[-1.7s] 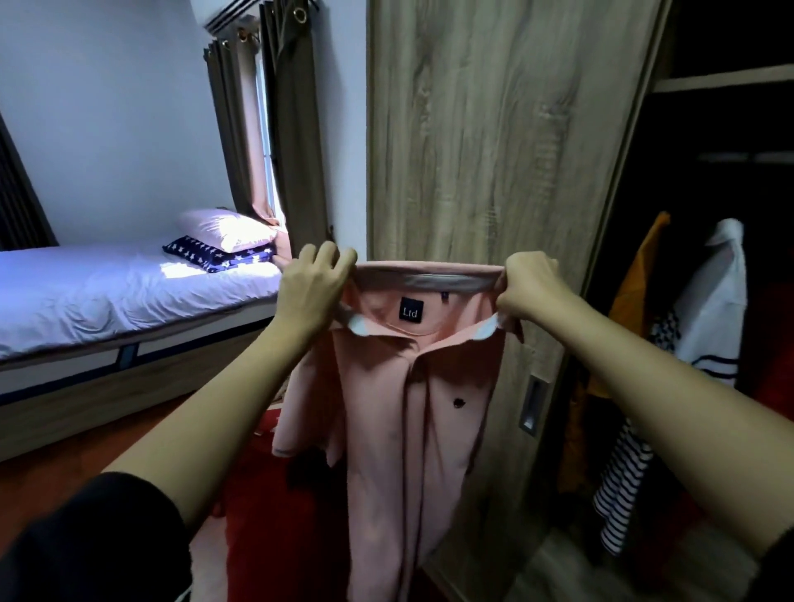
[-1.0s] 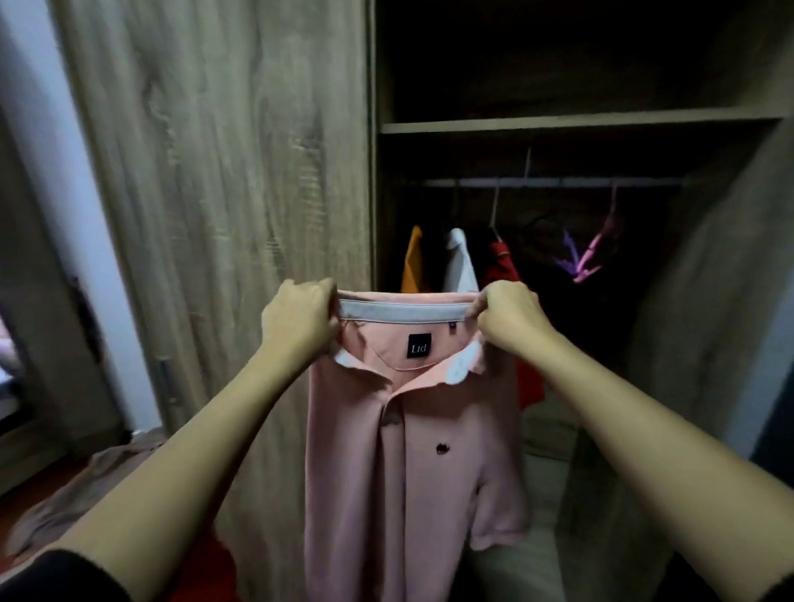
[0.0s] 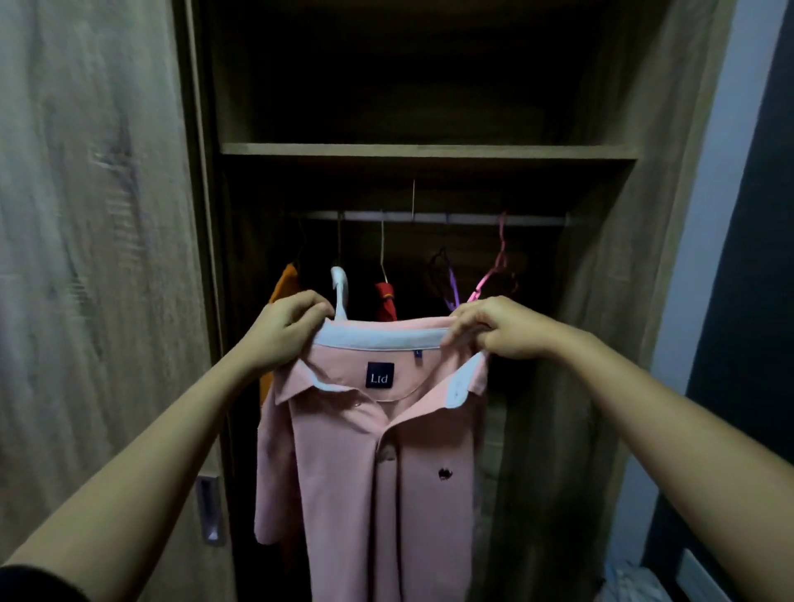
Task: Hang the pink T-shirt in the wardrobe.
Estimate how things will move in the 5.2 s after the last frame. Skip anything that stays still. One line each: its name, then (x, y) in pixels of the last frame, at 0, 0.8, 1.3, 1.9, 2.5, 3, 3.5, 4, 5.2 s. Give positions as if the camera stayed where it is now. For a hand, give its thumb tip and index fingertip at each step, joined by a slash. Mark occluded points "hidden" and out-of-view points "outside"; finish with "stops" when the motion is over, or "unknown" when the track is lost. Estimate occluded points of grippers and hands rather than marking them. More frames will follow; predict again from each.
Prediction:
pink polo shirt: (378, 465) (461, 422) (474, 421) (444, 486) (403, 547) (346, 563) (395, 527) (388, 553) (194, 560)
purple plastic hanger: (452, 283) (452, 285) (446, 284) (382, 328) (246, 425) (264, 396) (287, 334) (367, 347) (174, 317)
left hand: (323, 305)/(318, 323) (444, 258)/(439, 284) (448, 268)/(454, 271) (382, 328)/(374, 329) (241, 411)/(244, 429) (252, 403)/(271, 400) (299, 476)/(286, 449) (215, 474)/(223, 476) (83, 353)/(69, 355)
right hand: (493, 337)/(444, 346) (489, 348)/(461, 358) (508, 355)/(484, 357) (467, 369)/(441, 367) (421, 394)/(398, 375) (300, 359)/(283, 331) (343, 309)/(361, 306) (423, 340)/(436, 343) (403, 389)/(404, 400)

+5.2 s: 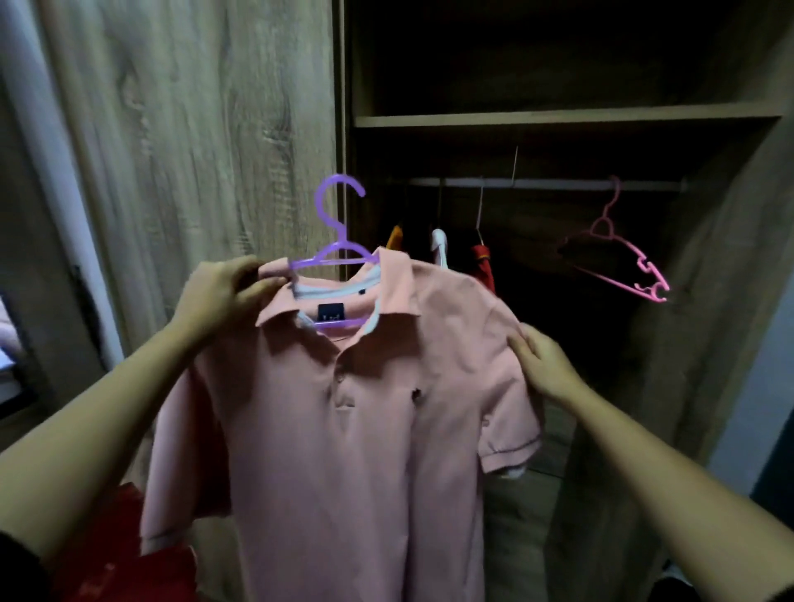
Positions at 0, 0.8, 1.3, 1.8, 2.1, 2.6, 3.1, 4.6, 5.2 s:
pink polo shirt: (354, 434) (350, 457) (363, 476) (414, 451) (424, 447) (498, 453) (550, 403) (515, 348) (546, 313)
purple plastic hanger: (340, 258) (362, 291) (382, 313) (428, 290) (476, 299) (538, 284) (550, 284) (522, 240) (552, 187)
pink plastic hanger: (610, 252) (610, 252) (610, 252) (610, 252) (610, 252) (610, 252) (610, 252) (600, 227) (610, 227)
left hand: (284, 280)/(269, 283) (301, 306)/(287, 306) (325, 332)/(330, 308) (319, 335)/(299, 348) (367, 343)/(365, 357) (484, 338)/(460, 358) (501, 277)/(484, 269) (513, 286)/(516, 286) (557, 225)/(547, 224)
right hand: (508, 332)/(508, 342) (420, 313)/(414, 303) (380, 316)/(395, 301) (436, 266)/(445, 271) (481, 276)/(490, 283) (523, 301)/(549, 285) (545, 312)/(540, 297) (550, 265)/(586, 231) (623, 275)/(629, 255)

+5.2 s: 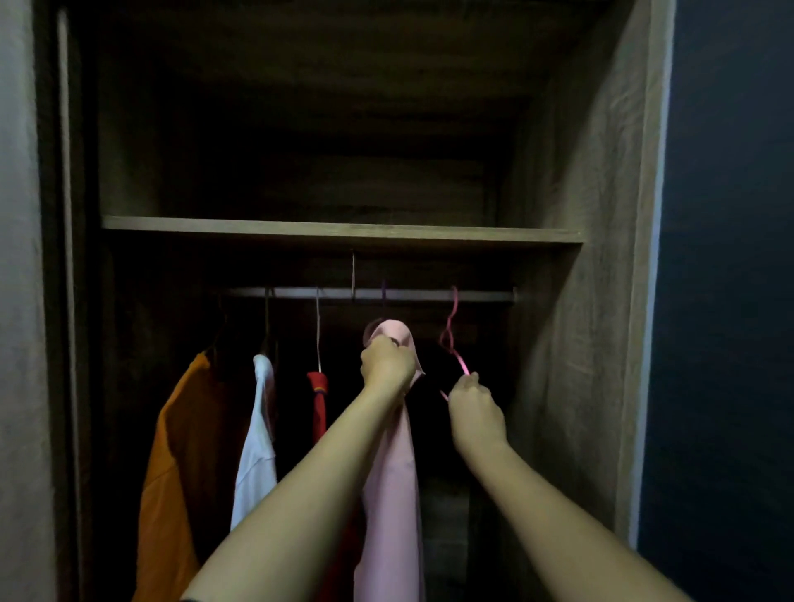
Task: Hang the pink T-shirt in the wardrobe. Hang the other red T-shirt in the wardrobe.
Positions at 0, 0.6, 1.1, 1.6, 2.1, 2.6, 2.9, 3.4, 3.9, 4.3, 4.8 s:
pink polo shirt: (391, 484) (407, 497) (400, 453) stops
pink plastic hanger: (454, 351) (462, 353) (445, 384) stops
left hand: (397, 353)/(387, 348) (408, 370)/(380, 360) (281, 383)/(276, 366) outside unknown
right hand: (476, 405)/(479, 378) (492, 416)/(493, 384) (359, 413)/(354, 385) outside unknown

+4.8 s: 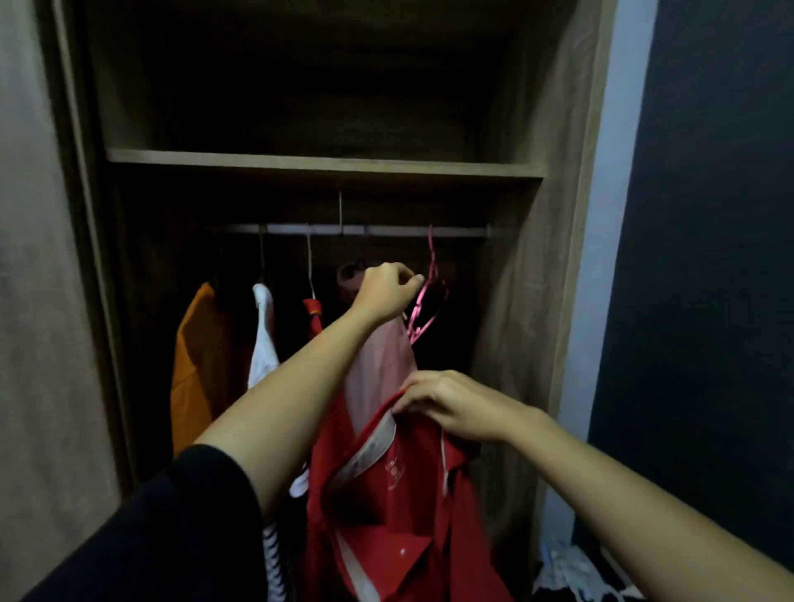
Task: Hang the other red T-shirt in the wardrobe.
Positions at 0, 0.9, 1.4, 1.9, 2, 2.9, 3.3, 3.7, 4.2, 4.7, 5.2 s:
red polo shirt with gold logo: (403, 515) (449, 444) (414, 506) outside outside outside outside outside outside outside outside
pink plastic hanger: (428, 292) (443, 279) (410, 282) (260, 384) (219, 418) outside outside (34, 436) (233, 445) (259, 444) (209, 468)
left hand: (421, 275)/(415, 282) (434, 283)/(429, 283) (388, 299)/(396, 306) (209, 419)/(223, 410) (170, 432)/(186, 419) outside outside outside/(160, 584) (48, 583)/(60, 572) outside outside
right hand: (410, 403)/(392, 405) (448, 381)/(422, 381) (412, 408)/(392, 410) (328, 478)/(303, 469) (329, 481)/(297, 466) (261, 497)/(220, 457) (96, 487)/(144, 418) (145, 390)/(196, 355) (311, 428)/(312, 387) (321, 434)/(323, 403) (276, 457)/(272, 427)

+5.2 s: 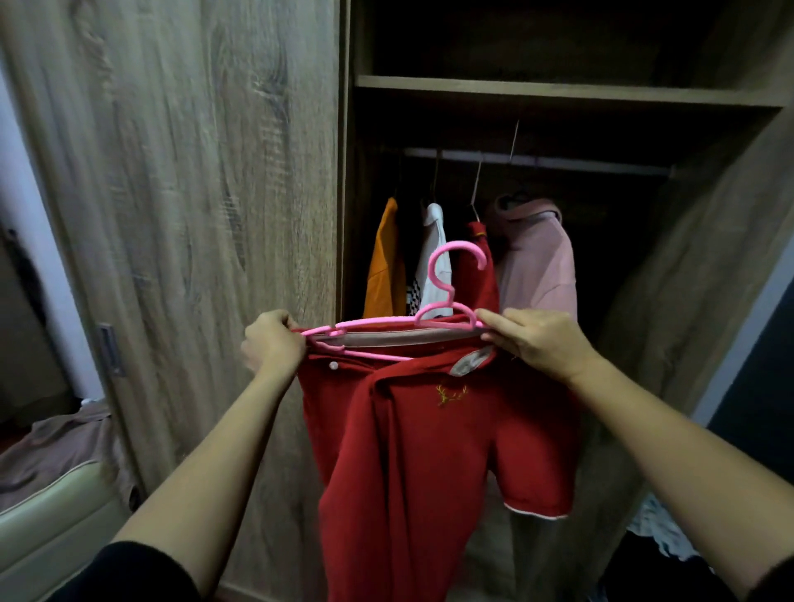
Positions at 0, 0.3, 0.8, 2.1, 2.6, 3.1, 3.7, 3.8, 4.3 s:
red polo shirt with gold logo: (422, 453) (415, 452) (410, 438) (377, 436) (416, 432) (449, 464) (577, 520) (598, 496) (651, 415)
pink plastic hanger: (444, 323) (441, 321) (425, 297) (396, 292) (448, 283) (534, 307) (622, 303) (638, 298) (658, 270)
left hand: (288, 338)/(298, 334) (296, 338)/(304, 332) (340, 314)/(337, 307) (356, 292)/(355, 281) (366, 316)/(351, 319) (457, 376)/(446, 357) (583, 375)/(582, 343) (583, 327)/(571, 296) (602, 259)/(595, 230)
right hand: (490, 325)/(482, 307) (485, 326)/(478, 308) (461, 305)/(463, 296) (460, 301)/(451, 290) (486, 296)/(488, 274) (491, 293)/(532, 290) (611, 330)/(634, 324) (628, 318)/(646, 317) (671, 275)/(676, 271)

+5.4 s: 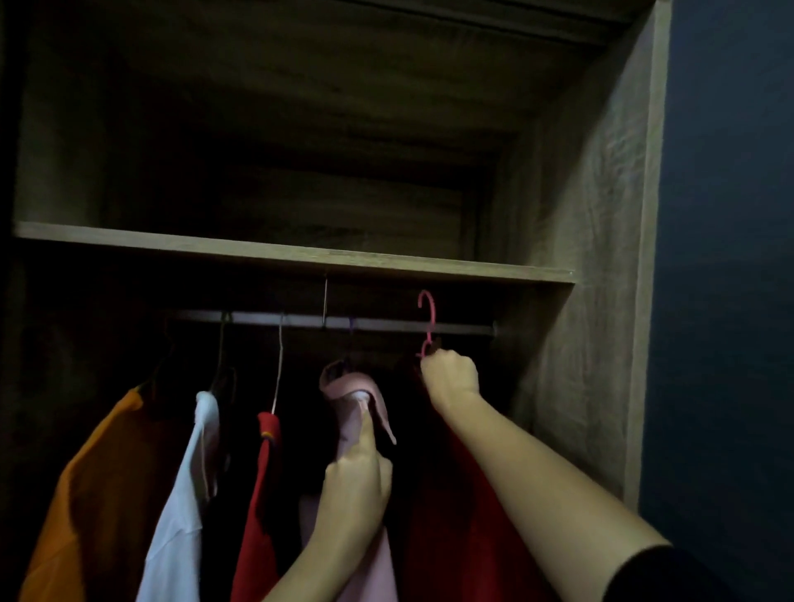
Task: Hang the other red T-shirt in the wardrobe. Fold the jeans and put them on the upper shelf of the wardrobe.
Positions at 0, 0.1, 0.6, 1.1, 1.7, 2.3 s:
red polo shirt with gold logo: (465, 528) (462, 525) (455, 535) outside outside hidden
pink plastic hanger: (428, 350) (424, 348) (414, 379) (417, 375) hidden hidden
left hand: (380, 447)/(357, 391) (383, 448)/(361, 391) (392, 457)/(368, 400) (324, 483)/(302, 438) unknown
right hand: (442, 364)/(436, 361) (435, 360)/(430, 353) (441, 390)/(436, 390) (402, 409)/(407, 395) unknown

